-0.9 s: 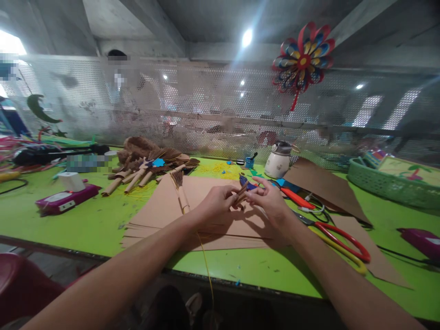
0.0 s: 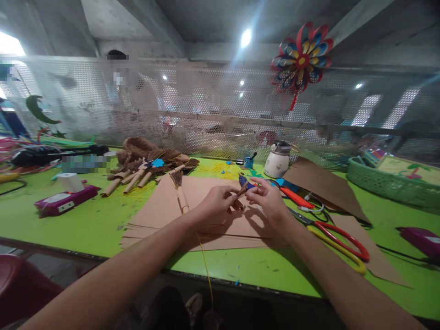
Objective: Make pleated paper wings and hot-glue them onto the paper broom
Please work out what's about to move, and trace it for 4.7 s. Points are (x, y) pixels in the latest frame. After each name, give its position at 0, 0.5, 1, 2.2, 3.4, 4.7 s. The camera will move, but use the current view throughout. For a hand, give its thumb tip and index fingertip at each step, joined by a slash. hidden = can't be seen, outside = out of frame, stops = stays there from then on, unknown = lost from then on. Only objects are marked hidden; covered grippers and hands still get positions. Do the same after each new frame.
pleated brown paper wing: (240, 193) (240, 197) (244, 195) (247, 190) (249, 187) (237, 196)
left hand: (244, 200)/(248, 198) (248, 199)/(248, 204) (247, 196)/(248, 206) (245, 198)/(243, 206) (243, 197)/(242, 208) (235, 197)/(235, 205)
right hand: (245, 193)/(248, 179) (242, 193)/(247, 176) (246, 193)/(250, 176) (274, 172)/(277, 177) (244, 191)/(242, 197) (238, 197)/(236, 195)

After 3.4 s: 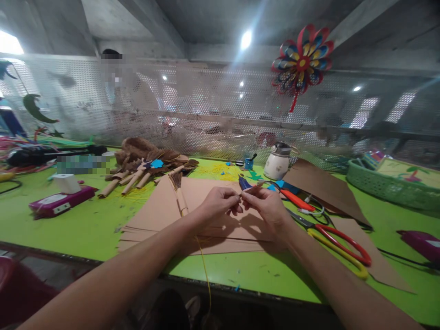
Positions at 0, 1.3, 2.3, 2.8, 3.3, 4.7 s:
pleated brown paper wing: (250, 190) (237, 198) (246, 187) (243, 191) (242, 188) (244, 186)
left hand: (243, 199)/(243, 211) (235, 199)/(235, 208) (240, 194)/(247, 199) (243, 191)/(246, 200) (241, 189)/(244, 201) (238, 191)/(240, 201)
right hand: (244, 194)/(243, 199) (238, 200)/(236, 198) (245, 195)/(239, 190) (253, 185)/(245, 194) (245, 190)/(244, 199) (245, 190)/(245, 203)

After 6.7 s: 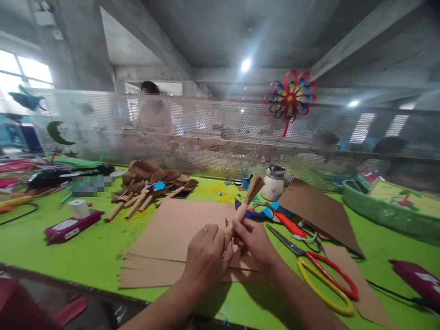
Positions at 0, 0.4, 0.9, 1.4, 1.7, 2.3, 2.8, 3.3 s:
paper broom with yellow string: (241, 212) (245, 215) (236, 221) (227, 218) (231, 215) (230, 213) (230, 210) (218, 204)
left hand: (226, 240)/(224, 246) (232, 221)/(230, 217) (238, 216)/(245, 224) (231, 211)/(236, 216) (233, 227)/(238, 210) (236, 219)/(237, 217) (231, 213)/(238, 217) (218, 206)/(222, 207)
right hand: (233, 222)/(233, 235) (240, 217)/(238, 229) (233, 226)/(232, 237) (221, 240)/(217, 240) (226, 234)/(222, 234) (223, 233)/(225, 239) (225, 230)/(224, 233) (253, 210)/(250, 217)

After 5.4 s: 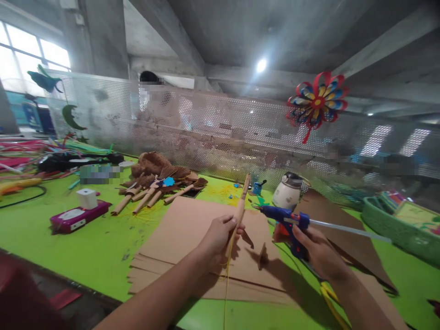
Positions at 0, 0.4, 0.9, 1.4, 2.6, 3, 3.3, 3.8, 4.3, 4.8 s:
paper broom with yellow string: (239, 214) (244, 213) (245, 215) (245, 215) (246, 216) (247, 214) (247, 213) (247, 209) (248, 211) (251, 212)
left hand: (239, 220)/(242, 221) (249, 221)/(251, 215) (250, 222)/(252, 218) (248, 222)/(252, 219) (250, 223)/(253, 223) (250, 222)/(253, 222) (252, 222)/(253, 219) (241, 223)/(247, 212) (247, 223)/(253, 217) (254, 224)/(256, 228)
right hand: (292, 227)/(279, 229) (285, 232)/(273, 235) (284, 232)/(275, 241) (285, 231)/(277, 244) (287, 228)/(282, 245) (286, 230)/(283, 249) (290, 229)/(282, 243) (293, 231)/(285, 244) (293, 231)/(286, 242) (293, 230)/(288, 247)

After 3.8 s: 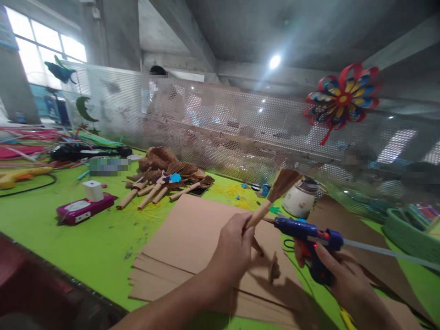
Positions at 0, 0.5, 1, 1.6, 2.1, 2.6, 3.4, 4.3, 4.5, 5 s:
paper broom with yellow string: (260, 214) (261, 215) (266, 218) (264, 221) (263, 220) (261, 219) (239, 205) (244, 213) stops
blue hot glue gun: (309, 237) (306, 235) (317, 232) (324, 234) (323, 234) (324, 234) (276, 219) (271, 229) stops
left hand: (254, 229)/(260, 217) (261, 230)/(266, 223) (269, 232)/(270, 236) (267, 233)/(269, 236) (266, 232)/(269, 235) (260, 231)/(266, 234) (239, 213)/(243, 212) (245, 218)/(248, 216) stops
right hand: (316, 245)/(303, 257) (316, 245)/(305, 256) (316, 243)/(307, 261) (314, 245)/(308, 264) (313, 244)/(309, 262) (317, 244)/(310, 262) (271, 223)/(269, 215) (268, 244)/(267, 249) (266, 244)/(267, 251) (257, 245)/(263, 248)

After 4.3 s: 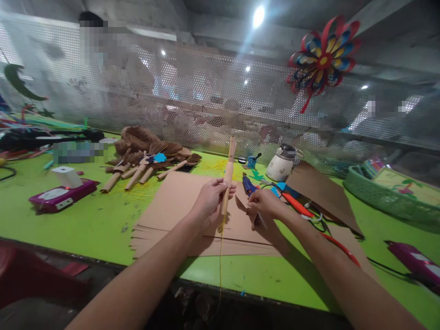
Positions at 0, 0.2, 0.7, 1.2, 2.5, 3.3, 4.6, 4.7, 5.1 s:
paper broom with yellow string: (228, 182) (230, 182) (230, 184) (242, 187) (248, 190) (244, 192) stops
pleated brown paper wing: (241, 204) (241, 204) (238, 203) (265, 174) (263, 176) (256, 180) stops
left hand: (229, 186)/(232, 183) (231, 185)/(233, 183) (230, 187)/(233, 184) (247, 194)/(245, 192) (249, 200)/(250, 196) (245, 194)/(241, 200) (244, 193)/(240, 201) stops
right hand: (250, 205)/(250, 209) (249, 205)/(250, 210) (242, 207)/(246, 208) (257, 186)/(256, 186) (259, 190)/(256, 188) (252, 193)/(251, 193) stops

